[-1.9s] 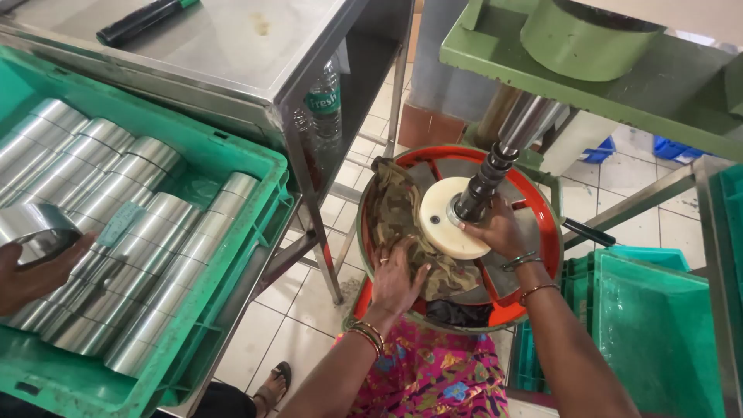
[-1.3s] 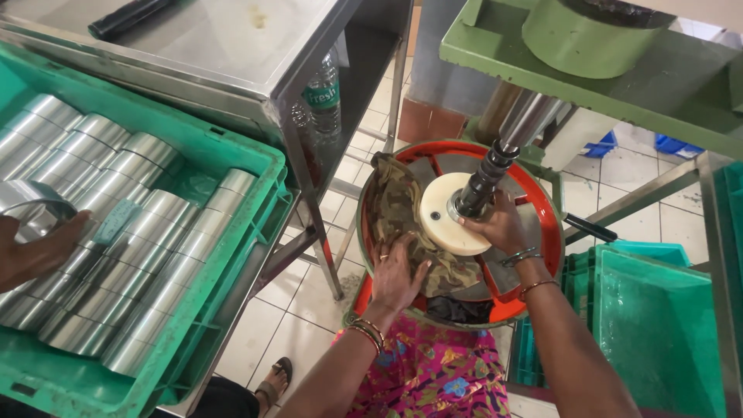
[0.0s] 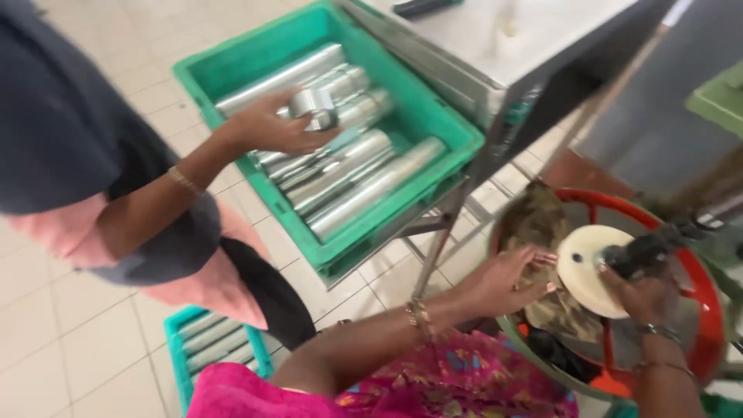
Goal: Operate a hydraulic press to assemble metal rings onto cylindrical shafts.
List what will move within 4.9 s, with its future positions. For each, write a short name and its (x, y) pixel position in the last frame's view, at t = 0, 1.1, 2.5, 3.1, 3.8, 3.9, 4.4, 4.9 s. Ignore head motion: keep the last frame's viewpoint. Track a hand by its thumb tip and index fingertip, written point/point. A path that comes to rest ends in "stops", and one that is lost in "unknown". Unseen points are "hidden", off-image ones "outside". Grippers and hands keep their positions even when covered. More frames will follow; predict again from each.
shiny steel ring: (374, 143) (399, 113) (540, 289) stops
left hand: (549, 287)/(548, 250) (397, 138)/(394, 113) (537, 273)/(541, 283) (548, 312)/(544, 270) (544, 319)/(535, 272) stops
right hand: (599, 272)/(637, 254) (601, 267)/(644, 249) (583, 270)/(623, 256) (584, 273)/(627, 259) (581, 273)/(625, 261) (580, 272)/(622, 259) (582, 273)/(626, 261) (584, 272)/(633, 259)

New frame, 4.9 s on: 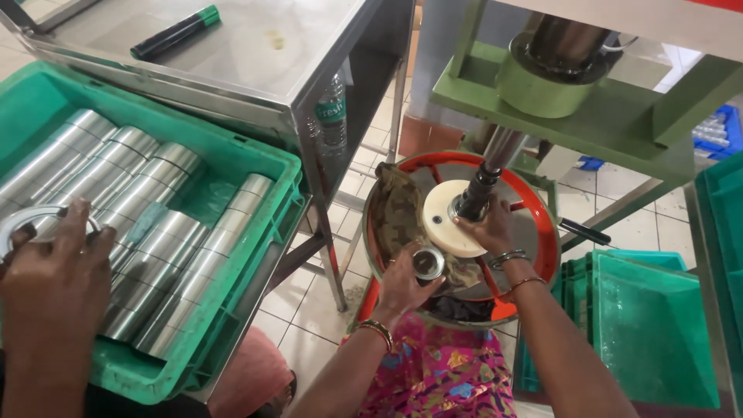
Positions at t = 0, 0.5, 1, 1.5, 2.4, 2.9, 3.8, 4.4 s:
shiny steel ring: (463, 210) (463, 212) (464, 213) (462, 210) (464, 212) (469, 211) (467, 215) (462, 293)
shiny steel ring: (426, 264) (426, 265) (428, 267) (426, 264) (425, 262) (411, 227) (428, 203) (466, 203)
left hand: (442, 277)/(419, 244) (443, 278)/(418, 246) (444, 281)/(420, 246) (445, 284)/(418, 244) (443, 281)/(414, 241) (234, 272)/(271, 290) (219, 259)/(252, 270) (320, 303)/(332, 298)
right hand: (454, 223)/(482, 194) (453, 220)/(480, 196) (455, 222)/(478, 195) (454, 218)/(479, 192) (456, 218)/(481, 193) (459, 218)/(480, 196) (457, 229)/(482, 195) (448, 311)/(476, 276)

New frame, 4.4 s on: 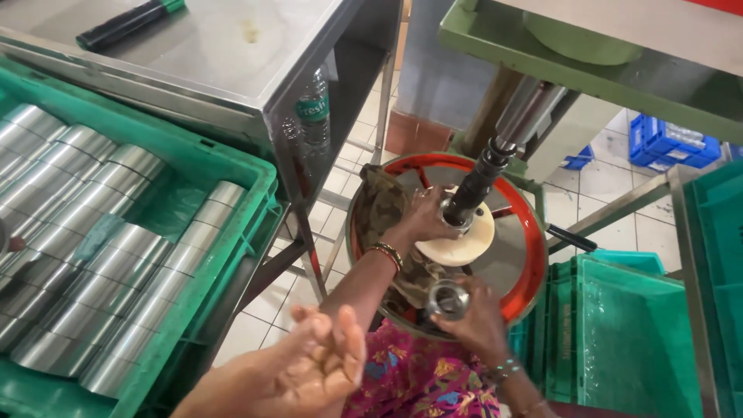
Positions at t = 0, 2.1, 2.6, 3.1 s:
shiny steel ring: (455, 214) (439, 207) stops
left hand: (300, 319)/(314, 313) (449, 225)/(431, 177) (449, 227)/(431, 178) (420, 233)/(402, 196)

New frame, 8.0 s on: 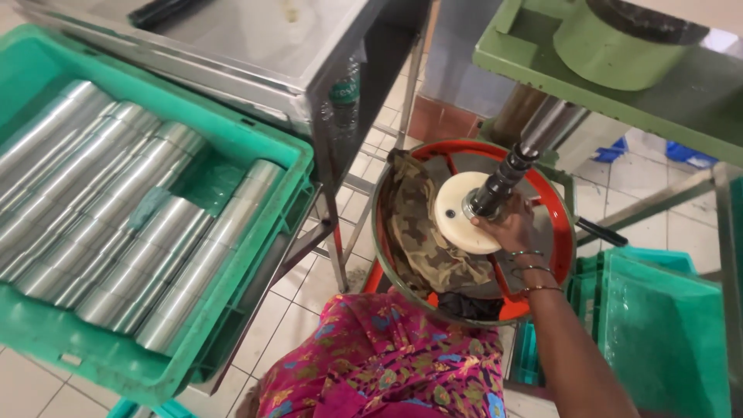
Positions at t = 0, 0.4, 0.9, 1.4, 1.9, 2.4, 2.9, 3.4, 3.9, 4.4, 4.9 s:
shiny steel ring: (478, 206) (475, 200) (501, 195) (488, 191) (483, 194) (478, 193) (477, 195) (477, 195) (476, 193) (480, 196) (483, 198)
shiny steel ring: (183, 216) (183, 216) (229, 187) (199, 149) (349, 257) (435, 238) (434, 237) (430, 234) (429, 232) (433, 232) (437, 238)
right hand: (472, 222)/(501, 188) (470, 213)/(490, 186) (475, 200)/(495, 176) (481, 206)/(511, 179) (474, 206)/(501, 185) (471, 205)/(501, 179) (469, 207)/(499, 183) (468, 208)/(501, 180) (468, 206)/(500, 178) (472, 208)/(505, 183) (475, 211)/(506, 184)

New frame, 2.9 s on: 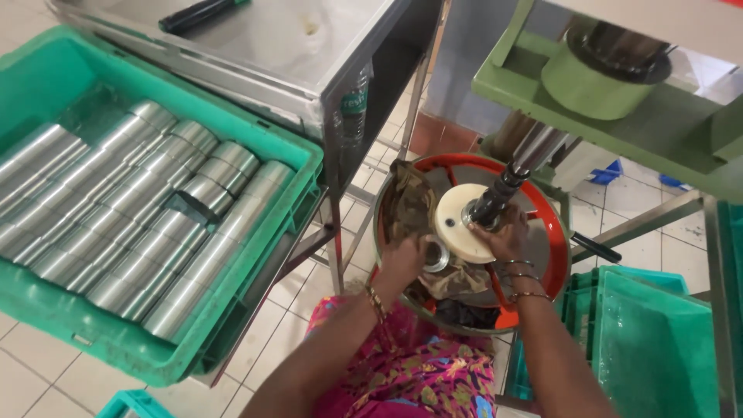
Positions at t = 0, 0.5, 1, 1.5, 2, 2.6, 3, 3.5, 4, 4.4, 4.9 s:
shiny steel ring: (477, 215) (478, 215) (477, 212) (480, 216) (484, 218) (488, 218) (487, 217) (487, 222) stops
left hand: (429, 242)/(418, 243) (441, 275)/(421, 231) (442, 272)/(419, 230) (444, 272)/(425, 231) (448, 278)/(427, 237) (451, 278)/(431, 237) (451, 277)/(430, 236) (450, 284)/(431, 242) stops

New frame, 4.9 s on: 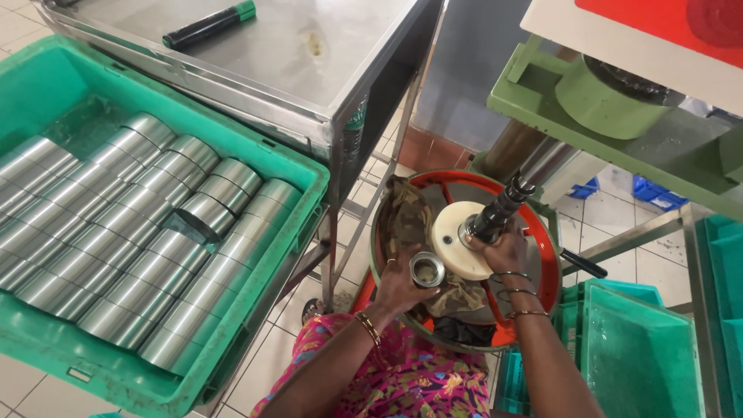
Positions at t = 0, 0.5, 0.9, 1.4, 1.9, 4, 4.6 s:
shiny steel ring: (474, 232) (474, 232) (474, 231) (477, 232) (536, 260) hidden hidden
shiny steel ring: (426, 269) (424, 266) (419, 240) (442, 229) (472, 236) (479, 237) (472, 231)
left hand: (437, 293)/(416, 244) (437, 288)/(415, 243) (434, 259)/(410, 218) (452, 249)/(434, 204) (474, 256)/(466, 210) (479, 256)/(470, 206) outside/(396, 380)
right hand: (467, 241)/(495, 218) (466, 241)/(491, 220) (464, 242)/(491, 218) (466, 240)/(488, 216) (526, 263)/(560, 244) (675, 320)/(681, 302) (472, 247)/(493, 207)

